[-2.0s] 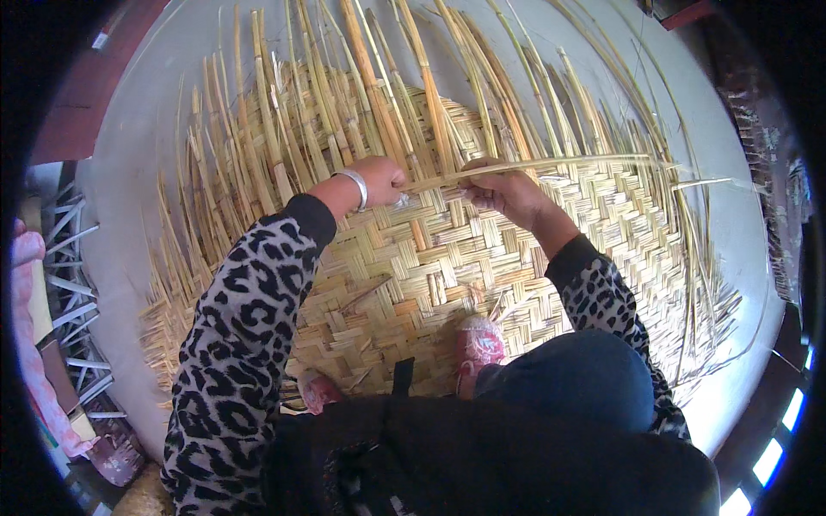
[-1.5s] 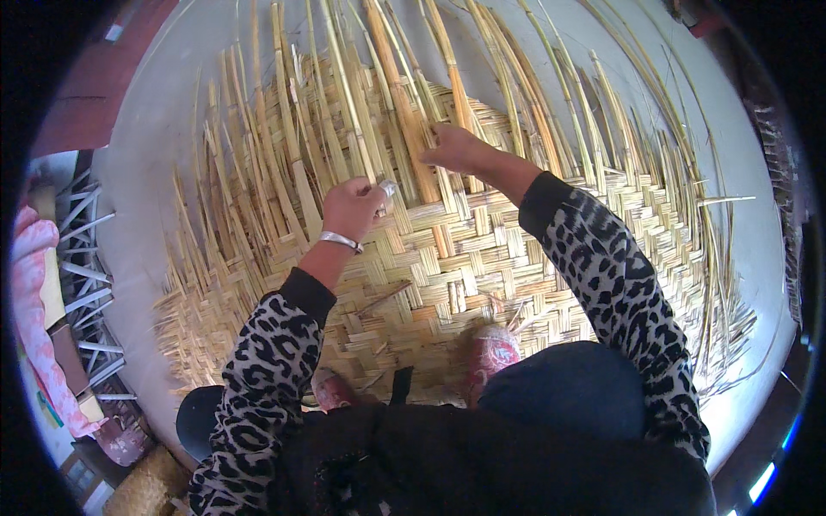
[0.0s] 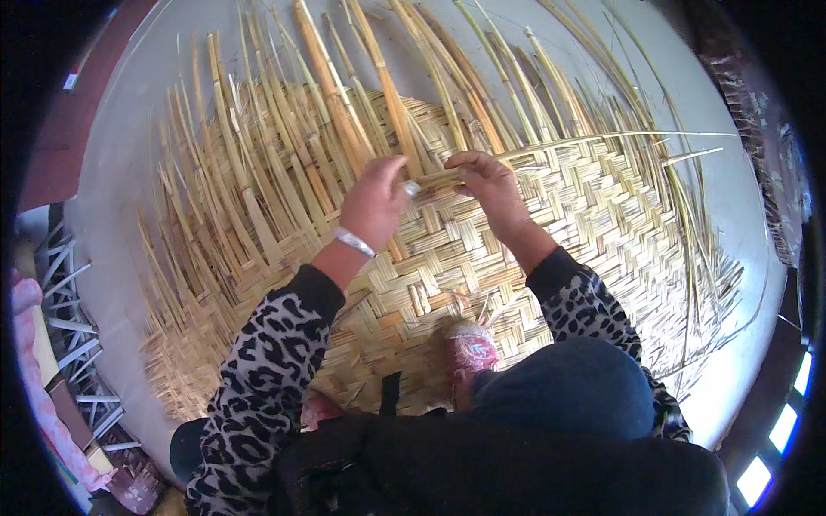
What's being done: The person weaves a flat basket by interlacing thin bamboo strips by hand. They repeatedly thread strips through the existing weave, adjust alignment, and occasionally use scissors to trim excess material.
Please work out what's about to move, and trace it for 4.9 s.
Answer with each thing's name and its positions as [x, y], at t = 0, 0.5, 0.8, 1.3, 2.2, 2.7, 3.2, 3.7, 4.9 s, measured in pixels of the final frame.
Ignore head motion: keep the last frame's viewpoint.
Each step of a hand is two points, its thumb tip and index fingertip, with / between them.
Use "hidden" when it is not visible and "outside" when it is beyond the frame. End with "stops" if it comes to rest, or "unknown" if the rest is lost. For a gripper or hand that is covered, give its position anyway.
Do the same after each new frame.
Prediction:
long pale bamboo strip: [523, 151] [430, 98] [376, 102] [375, 108] [388, 103] [385, 105] [390, 102] [436, 121] [485, 146]
left hand: [399, 186]/[391, 166] [415, 178]/[403, 182] [407, 175]/[396, 189] [408, 176]/[399, 188] [410, 177]/[402, 189] [412, 174]/[402, 189] [413, 174]/[402, 185] [420, 180]/[411, 180] [429, 177]/[418, 174]
right hand: [459, 171]/[450, 165] [494, 131]/[486, 127] [455, 114]/[455, 102] [443, 103]/[454, 110] [450, 124]/[462, 114] [464, 146]/[480, 136] [466, 151]/[481, 135] [468, 157]/[466, 145] [496, 140]/[495, 130]

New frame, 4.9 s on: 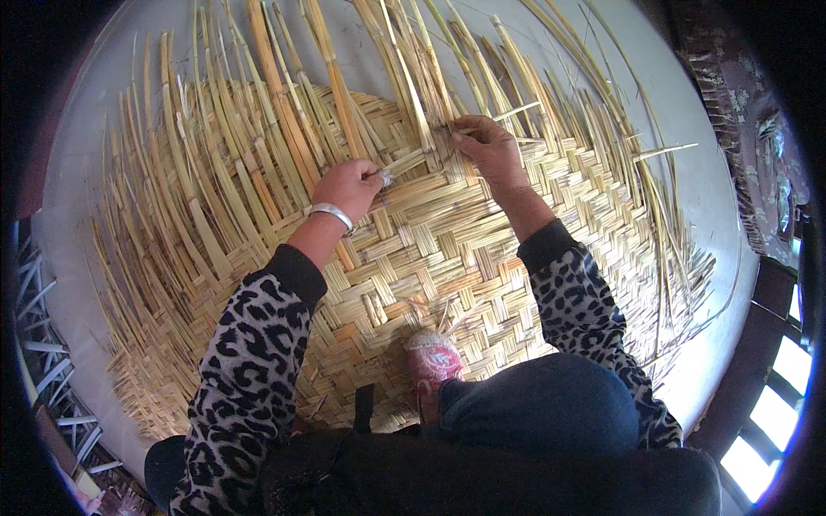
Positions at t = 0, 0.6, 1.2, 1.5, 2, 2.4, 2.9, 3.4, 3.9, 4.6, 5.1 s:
long pale bamboo strip: [445, 141] [499, 141] [511, 141] [533, 128] [533, 128] [525, 124] [527, 114] [534, 117] [535, 126] [536, 136] [461, 86]
left hand: [382, 178]/[371, 175] [369, 209]/[369, 186] [378, 225]/[376, 189] [374, 214]/[374, 187] [360, 218]/[361, 185] [351, 229]/[352, 191] [356, 232]/[355, 192] [367, 220]/[359, 194] [465, 149]/[459, 134] [464, 157]/[456, 149] [472, 141]/[458, 142]
right hand: [455, 137]/[454, 126] [467, 154]/[468, 145] [490, 147]/[491, 138] [510, 185]/[509, 173] [555, 156]/[551, 152] [544, 135]/[537, 138] [534, 127]/[535, 128] [561, 123]/[554, 127] [566, 129]/[559, 130] [579, 132]/[563, 134] [501, 92]/[480, 98]

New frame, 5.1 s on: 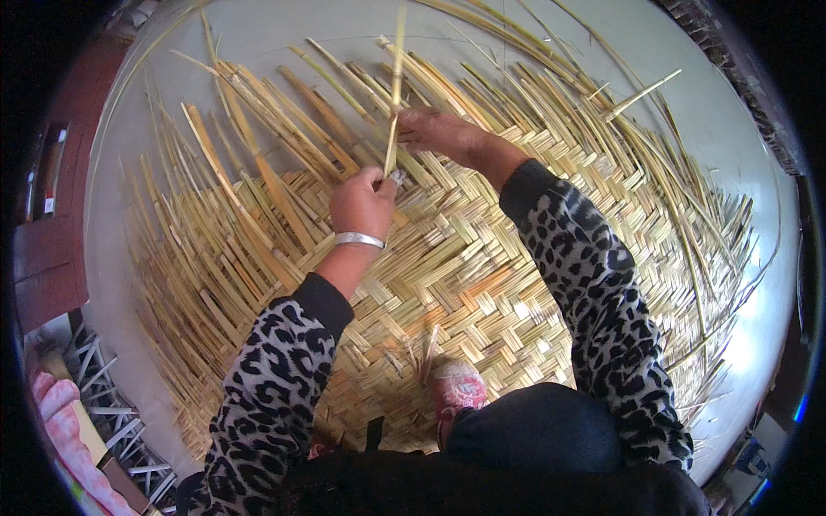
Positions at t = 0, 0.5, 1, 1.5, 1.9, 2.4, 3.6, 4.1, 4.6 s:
long pale bamboo strip: [394, 116] [347, 153] [368, 155] [469, 118] [475, 135] [473, 141] [429, 159] hidden hidden
left hand: [393, 180]/[382, 186] [373, 182]/[369, 191] [382, 172]/[373, 176] [395, 183]/[395, 177] [391, 170]/[391, 158] [401, 233]/[392, 197] [182, 371]/[181, 367] [298, 431]/[283, 417] [302, 435]/[284, 417]
right hand: [397, 120]/[390, 131] [377, 160]/[390, 150] [390, 158]/[391, 152] [426, 142]/[418, 138] [442, 155]/[443, 150] [446, 170]/[444, 156] [484, 303]/[483, 297] [348, 215]/[342, 203] [256, 370]/[257, 362]

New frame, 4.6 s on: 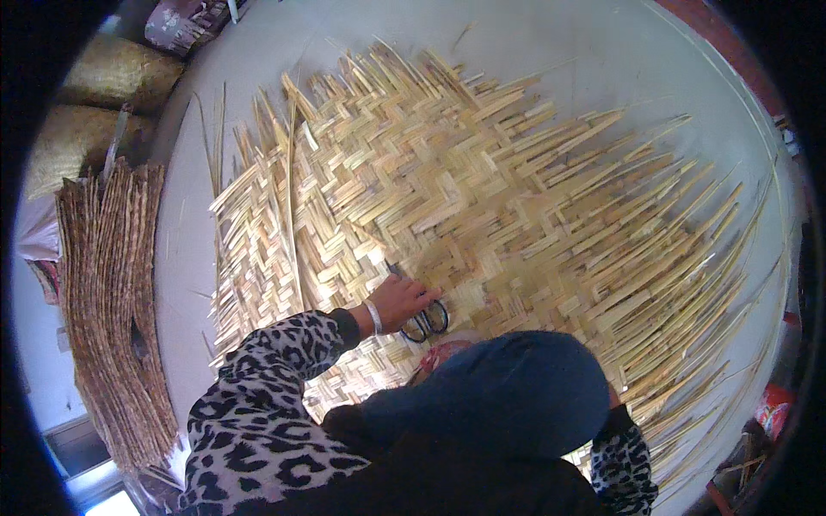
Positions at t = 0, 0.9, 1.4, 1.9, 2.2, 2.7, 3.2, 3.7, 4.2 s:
black scissors: [418, 307] [418, 311] [409, 311] [413, 303] [421, 293] [399, 289] stops
orange-tan bamboo strip: [285, 213] [285, 213] [285, 213] [285, 213] [285, 213] [285, 213] [297, 230] [351, 226] [376, 208]
thin pale bamboo strip: hidden hidden hidden hidden hidden [257, 193] [302, 225] [333, 179] [350, 178]
left hand: [413, 312]/[439, 293] [417, 308]/[437, 290] [430, 309]/[433, 301] [441, 299]/[440, 292] [451, 294]/[452, 281] [295, 255]/[281, 247] [290, 234]/[295, 229] [335, 236]/[343, 232] [290, 241]/[284, 243]
right hand: [560, 359]/[557, 341] [510, 334]/[508, 321] [500, 331]/[505, 322] [511, 303]/[514, 301] [501, 318]/[503, 314] [498, 326]/[504, 320] [503, 324]/[508, 323] [504, 331]/[506, 328] [504, 327]/[506, 329]

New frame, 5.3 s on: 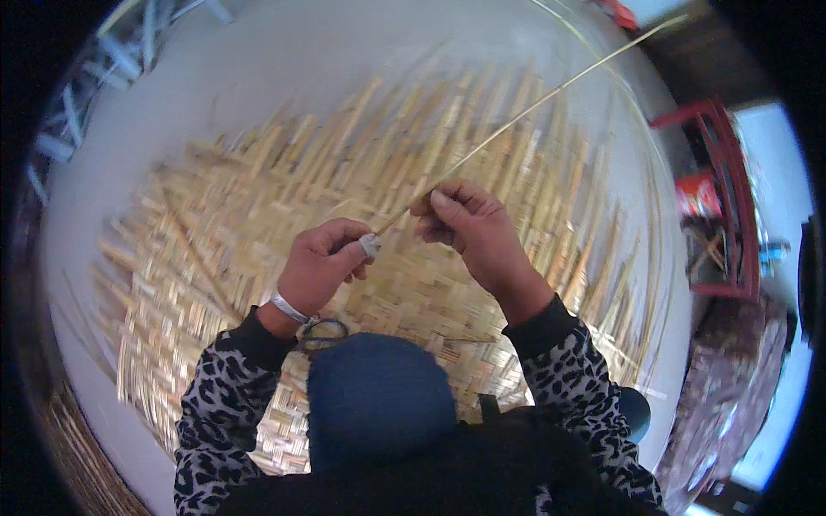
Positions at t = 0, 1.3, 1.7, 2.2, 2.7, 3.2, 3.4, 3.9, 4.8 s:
long yellow bamboo strip: [471, 152] [715, 319] [708, 317] [707, 316] [704, 329] [696, 323] [698, 320] [704, 327] [665, 384]
left hand: [375, 233]/[380, 228] [658, 299]/[656, 295] [649, 299]/[644, 293] [650, 294]/[649, 290] [656, 302]/[647, 299] [643, 301]/[633, 295] [632, 298]/[616, 292] [606, 298]/[590, 297] [540, 320]/[530, 321]
right hand: [443, 187]/[427, 186] [686, 296]/[680, 288] [673, 293]/[668, 291] [676, 294]/[670, 291] [674, 305]/[670, 302] [676, 296]/[669, 292] [692, 296]/[686, 294] [710, 309]/[709, 300] [666, 369]/[665, 368]

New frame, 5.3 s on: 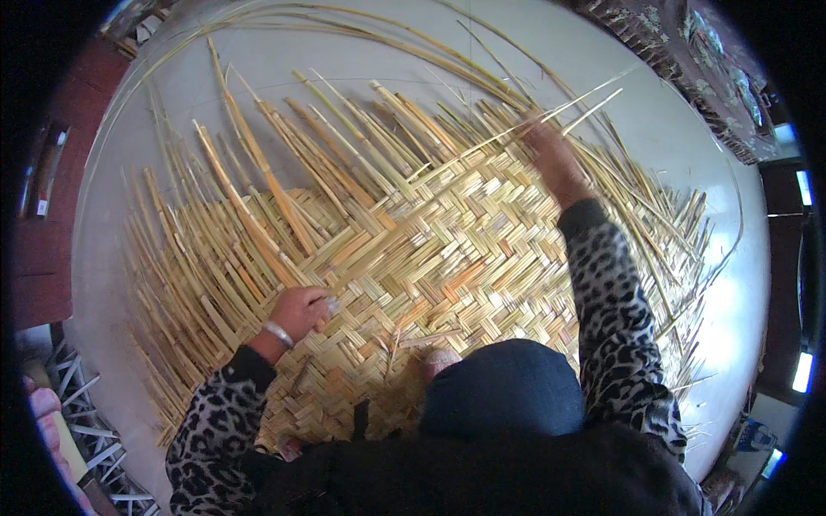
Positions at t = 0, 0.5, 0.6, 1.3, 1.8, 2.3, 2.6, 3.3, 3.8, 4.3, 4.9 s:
long yellow bamboo strip: [452, 181] [411, 181] [406, 173] [420, 158] [418, 158] [418, 158] [419, 167] [428, 151] [321, 171] [413, 176] [457, 147]
left hand: [326, 301]/[331, 305] [350, 234]/[349, 238] [337, 210]/[335, 212] [328, 185]/[323, 188] [343, 190]/[338, 191] [345, 225]/[345, 224] [348, 232]/[344, 229] [387, 203]/[380, 197] [374, 195]/[371, 200] [378, 211]/[376, 205] [378, 199]/[375, 190]
right hand: [535, 126]/[520, 125] [409, 184]/[402, 188] [419, 166]/[412, 168] [434, 147]/[430, 152] [429, 149]/[425, 152] [397, 174]/[395, 177] [399, 183]/[398, 185] [440, 115]/[428, 120] [365, 171]/[375, 161] [398, 150]/[394, 146] [445, 156]/[442, 150]

